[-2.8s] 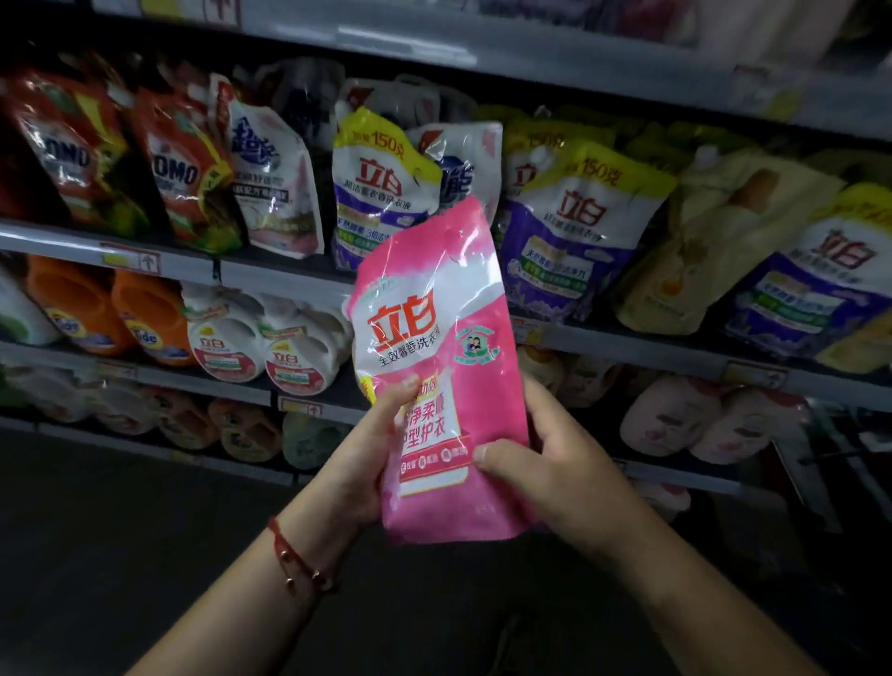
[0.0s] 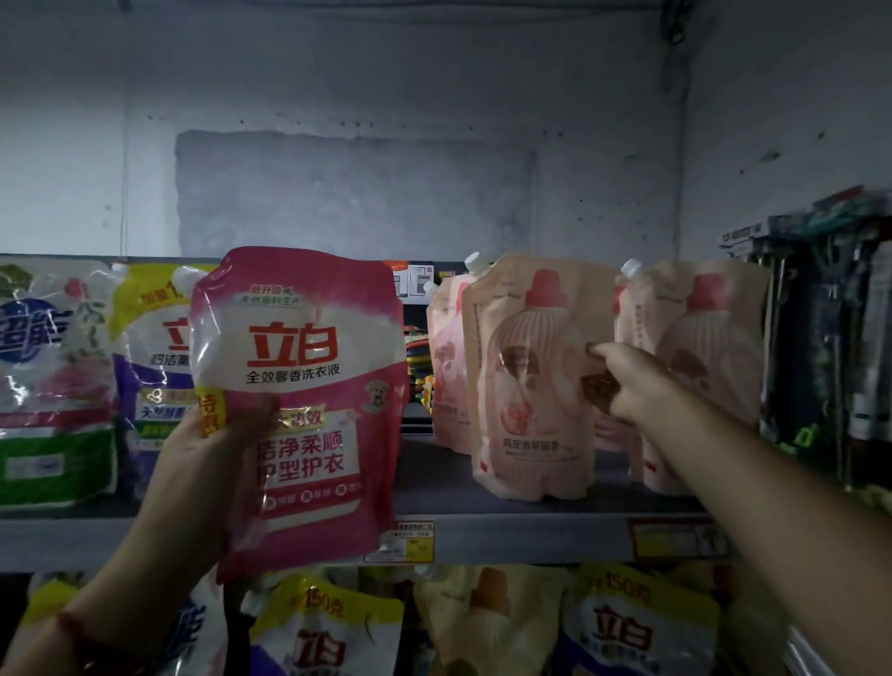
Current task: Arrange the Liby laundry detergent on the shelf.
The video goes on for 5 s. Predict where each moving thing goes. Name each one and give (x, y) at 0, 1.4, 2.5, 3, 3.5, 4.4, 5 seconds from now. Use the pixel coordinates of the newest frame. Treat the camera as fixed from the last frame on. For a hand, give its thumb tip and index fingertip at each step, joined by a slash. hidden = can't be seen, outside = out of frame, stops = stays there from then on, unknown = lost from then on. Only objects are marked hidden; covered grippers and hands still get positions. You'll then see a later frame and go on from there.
pink Liby detergent pouch: (304, 404) (376, 386) (365, 403) (365, 391) (357, 398) (350, 393) (350, 393)
peach spouted refill pouch: (537, 376) (540, 381) (540, 381) (540, 381) (540, 381) (519, 382) (498, 380)
left hand: (277, 406)/(285, 395) (278, 452)/(292, 458) (386, 307)/(401, 254) (366, 261)/(367, 271) (396, 278)/(405, 259) (528, 340)/(525, 256) (478, 254)/(476, 262)
right hand: (577, 348)/(575, 349) (275, 299)/(313, 308) (383, 466)/(390, 438) (414, 456)/(415, 476) (415, 457)/(421, 463) (550, 408)/(552, 405) (574, 434)/(566, 440)

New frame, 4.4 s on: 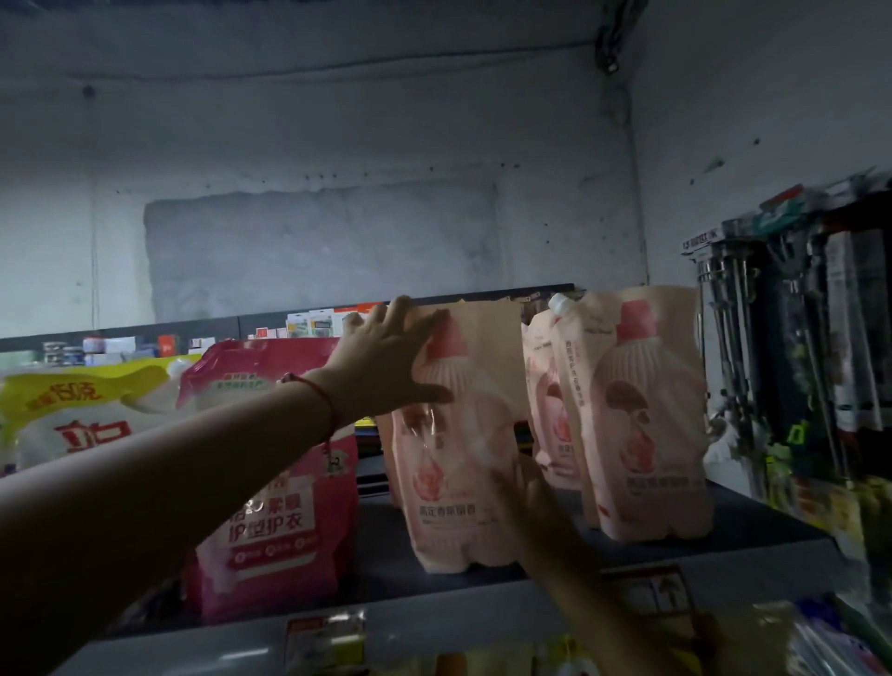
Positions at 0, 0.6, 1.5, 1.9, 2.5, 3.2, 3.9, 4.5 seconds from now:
peach spouted refill pouch: (457, 435) (441, 433) (446, 430) (437, 409) (434, 427) stops
peach spouted refill pouch: (637, 414) (637, 414) (637, 414) (637, 414) (654, 404) (650, 398) (677, 431) (677, 431)
left hand: (453, 393)/(444, 305) (400, 307)/(402, 314) (449, 515)/(446, 427) (514, 500)/(505, 415) (675, 497)/(638, 394) (646, 489)/(628, 398) outside outside
right hand: (483, 464)/(493, 457) (519, 485)/(513, 492) (483, 526)/(491, 475) (541, 512)/(535, 438) (692, 498)/(659, 422) (676, 503)/(646, 419) outside outside

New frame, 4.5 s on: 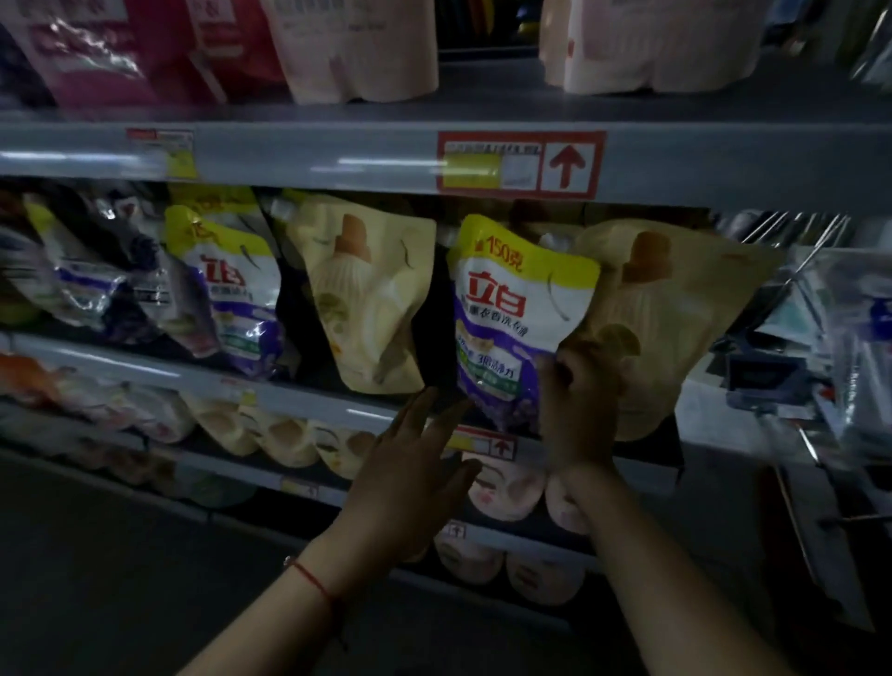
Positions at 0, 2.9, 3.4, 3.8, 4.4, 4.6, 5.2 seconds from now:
purple and yellow Liby pouch: (513, 323) outside outside (40, 649) (184, 472) (211, 443) (230, 414)
yellow spouted refill pouch: (362, 293) (362, 293) (362, 293) (362, 293) (362, 293) (362, 293) (380, 286)
left hand: (480, 455)/(471, 389) outside outside/(103, 665) (58, 638)/(122, 609) (141, 475)/(153, 463) (172, 445)/(185, 435) (192, 415)/(200, 403)
right hand: (539, 351)/(542, 375) outside outside outside (306, 490)/(317, 408) (336, 426)/(350, 369) (393, 315)/(405, 321)

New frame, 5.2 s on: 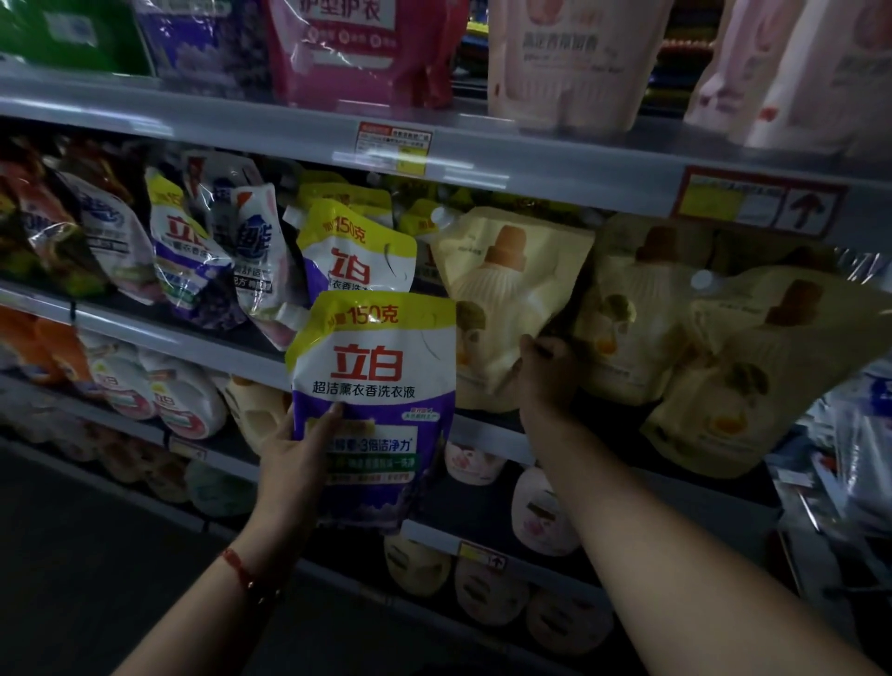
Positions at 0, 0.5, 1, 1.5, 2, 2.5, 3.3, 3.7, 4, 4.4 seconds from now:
purple and yellow Liby pouch: (374, 408) (414, 393) (465, 374) (478, 306) (471, 323) stops
yellow spouted refill pouch: (502, 304) (609, 329) (632, 320) (632, 320) (632, 320) (632, 320) (603, 323) stops
yellow spouted refill pouch: (767, 369) (767, 369) (767, 369) (767, 369) (767, 369) (767, 369) (755, 362) (760, 363) (766, 350) (760, 354)
left hand: (340, 405)/(343, 394) (378, 387)/(382, 381) (409, 367)/(421, 365) (427, 297)/(414, 302) (435, 339)/(412, 305) (478, 398)/(468, 342) (619, 403)/(644, 356) (622, 409)/(634, 360) (608, 412)/(635, 355) (580, 427)/(610, 361)
right hand: (518, 332)/(520, 340) (631, 364)/(632, 370) (515, 366)/(514, 360) (529, 289)/(528, 294) (501, 319)/(528, 302) (519, 400)/(537, 333) (690, 488)/(705, 408) (692, 448)/(744, 401) (672, 425)/(712, 387) (697, 415)/(724, 415)

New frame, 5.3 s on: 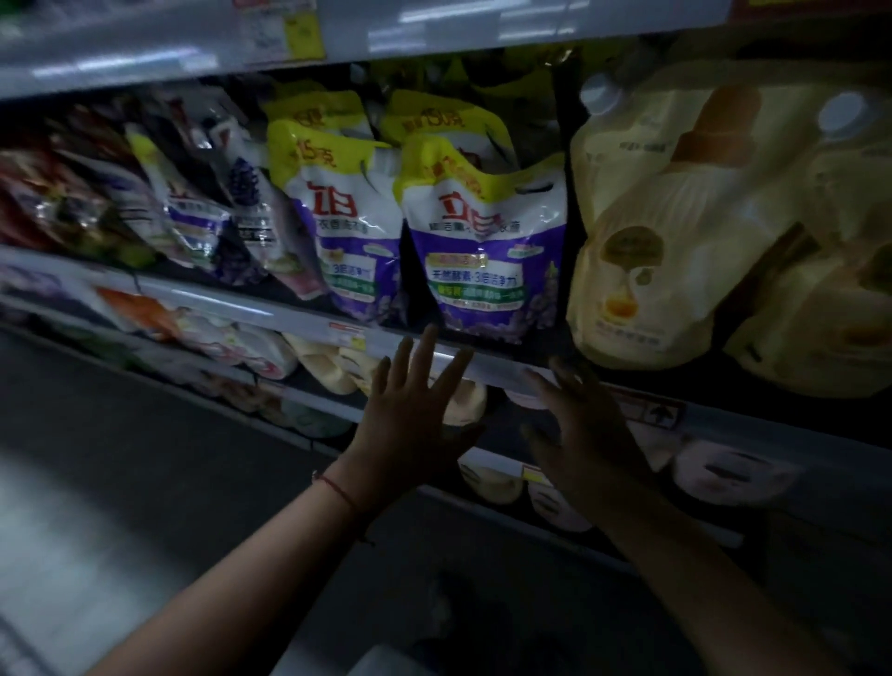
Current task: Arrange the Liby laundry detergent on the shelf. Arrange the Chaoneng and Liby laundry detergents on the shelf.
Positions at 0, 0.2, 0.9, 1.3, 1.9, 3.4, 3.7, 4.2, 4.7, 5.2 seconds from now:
white and pink Chaoneng pouch: (265, 212) (265, 212) (265, 212) (265, 212) (245, 209) outside (4, 462) (8, 423) (7, 398) (93, 315)
left hand: (481, 423)/(461, 347) (425, 412)/(400, 334) (288, 323)/(276, 269) (245, 295)/(229, 237) (245, 312)/(226, 267) outside outside outside/(33, 426) (26, 390)/(67, 382) (75, 305)/(104, 315)
right hand: (522, 423)/(525, 371) (455, 444)/(455, 369) (280, 341)/(289, 278) (223, 243)/(266, 212) (241, 216)/(248, 229) unknown

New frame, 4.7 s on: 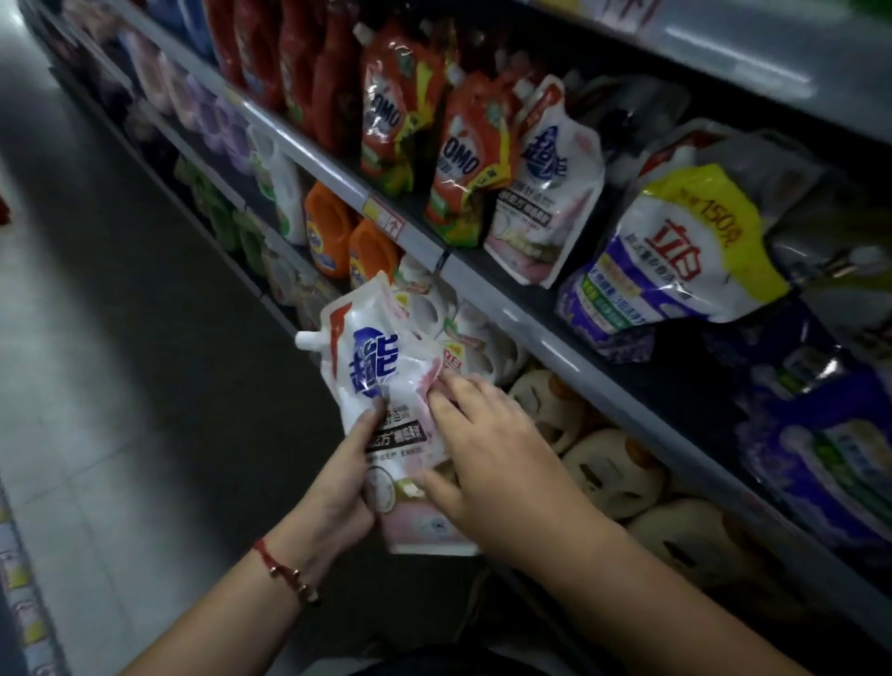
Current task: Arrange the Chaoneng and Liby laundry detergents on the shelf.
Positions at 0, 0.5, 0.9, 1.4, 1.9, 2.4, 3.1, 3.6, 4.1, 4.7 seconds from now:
white and pink Chaoneng pouch: (397, 418) (483, 331) (507, 300) (505, 301) (557, 303) (622, 262) (638, 246) stops
purple and yellow Liby pouch: (669, 265) (669, 265) (661, 267) (674, 278) (772, 337) (800, 329) (800, 329) (800, 329) (801, 329) (795, 350)
left hand: (391, 399)/(429, 405) (488, 318)/(480, 330) (512, 280)/(508, 293) (504, 286)/(502, 288) (545, 286)/(544, 296) (601, 250)/(588, 243) (614, 265)/(598, 216) (703, 388)/(732, 336) (732, 400)/(756, 338) (852, 311)/(856, 305)
right hand: (410, 458)/(423, 363) (606, 359)/(649, 315) (650, 310)/(655, 310) (695, 309)/(688, 314) (731, 367)/(729, 369) (674, 271)/(668, 282) (653, 282)/(662, 263) (679, 435)/(726, 388) (721, 415)/(747, 396) (730, 424)/(727, 411)

